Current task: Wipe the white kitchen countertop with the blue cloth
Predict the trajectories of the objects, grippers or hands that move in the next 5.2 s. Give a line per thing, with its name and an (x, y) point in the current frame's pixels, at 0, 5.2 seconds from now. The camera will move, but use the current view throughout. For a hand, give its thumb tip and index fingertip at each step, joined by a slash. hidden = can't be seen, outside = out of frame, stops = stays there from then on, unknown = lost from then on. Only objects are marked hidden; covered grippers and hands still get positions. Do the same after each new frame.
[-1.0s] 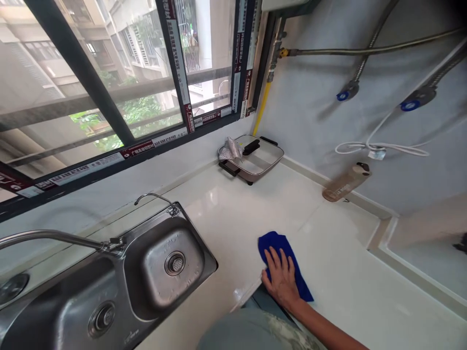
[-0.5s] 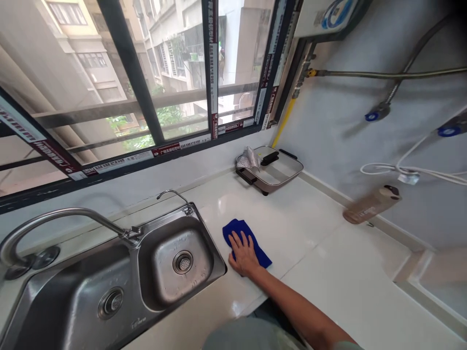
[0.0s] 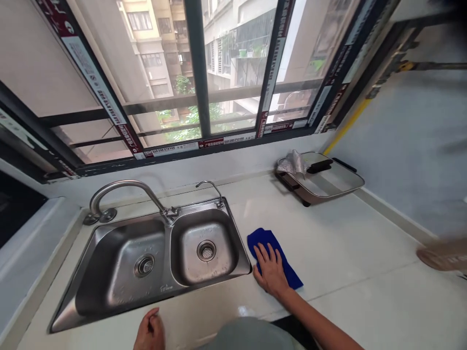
blue cloth: (273, 256) outside
left hand: (151, 316)/(155, 311) (260, 277)/(265, 279)
right hand: (258, 266)/(255, 247) outside/(371, 329)

